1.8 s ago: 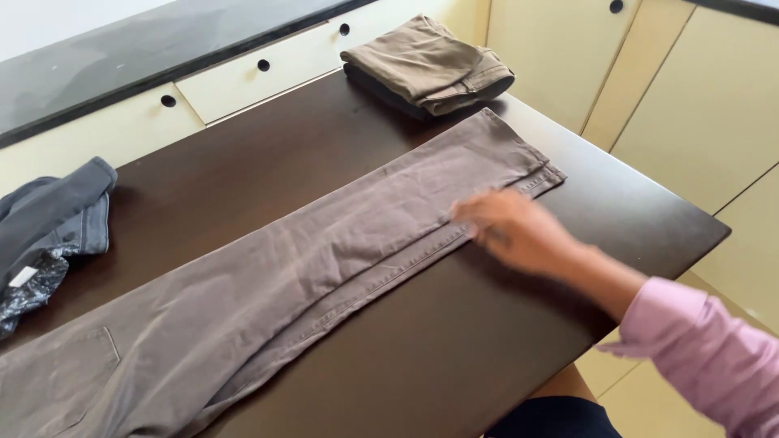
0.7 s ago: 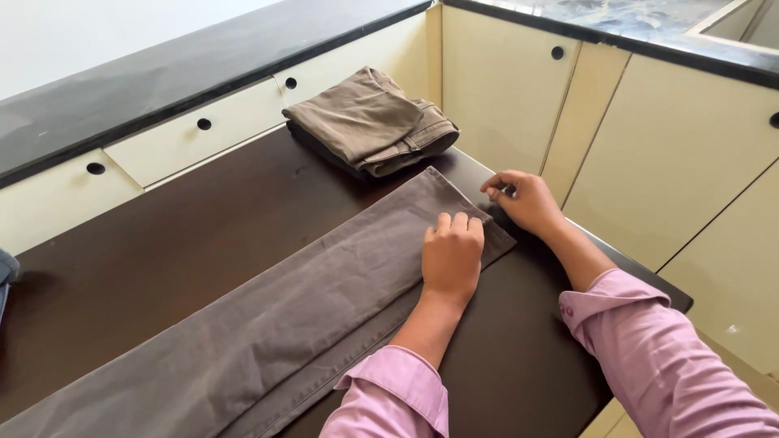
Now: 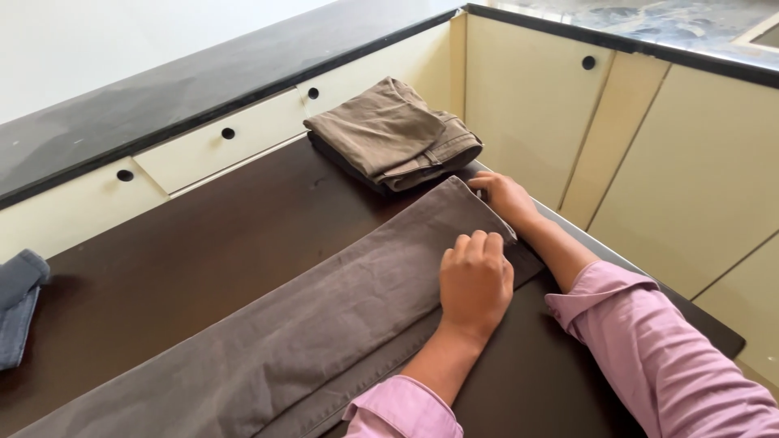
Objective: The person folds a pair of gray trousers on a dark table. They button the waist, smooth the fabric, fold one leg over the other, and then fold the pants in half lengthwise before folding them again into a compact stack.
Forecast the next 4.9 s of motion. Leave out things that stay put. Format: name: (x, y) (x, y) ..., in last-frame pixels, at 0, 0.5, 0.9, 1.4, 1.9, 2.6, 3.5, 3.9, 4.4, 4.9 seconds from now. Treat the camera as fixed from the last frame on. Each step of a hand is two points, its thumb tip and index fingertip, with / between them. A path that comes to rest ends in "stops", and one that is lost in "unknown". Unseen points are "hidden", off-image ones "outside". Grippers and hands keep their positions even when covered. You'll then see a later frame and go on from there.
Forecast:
gray trousers: (253, 371) (245, 370) (250, 371) (253, 369) (254, 372) (252, 378) (245, 384) (222, 394) (196, 412) (180, 424)
left hand: (500, 256)/(495, 254) (486, 257)/(489, 249) (485, 257)/(487, 256) (499, 261)/(500, 258) (484, 291)/(486, 278) (476, 315)/(480, 310) (354, 387)/(357, 367) outside/(256, 427) outside outside
right hand: (476, 197)/(464, 185) (476, 219)/(476, 206) (479, 222)/(489, 215) (484, 214)/(486, 212) (480, 212)/(483, 208) (479, 221)/(487, 211) (486, 247)/(506, 243) (513, 271)/(523, 265) (530, 261)/(536, 263) (521, 285)/(531, 282)

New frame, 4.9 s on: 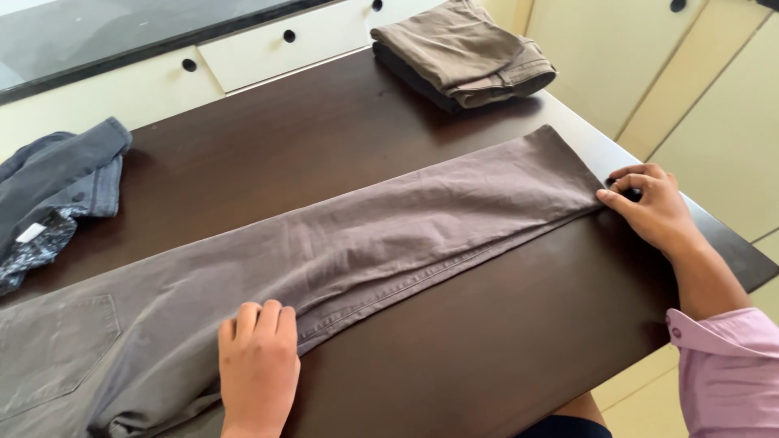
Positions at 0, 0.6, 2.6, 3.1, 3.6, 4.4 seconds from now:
gray trousers: (296, 263) (302, 261) (313, 273) (307, 280) (302, 285) (293, 260)
right hand: (601, 196)/(610, 196) (529, 230)/(524, 216) (608, 210)/(605, 204) (592, 184)/(593, 166) (533, 167)/(526, 136) (419, 279)/(412, 265)

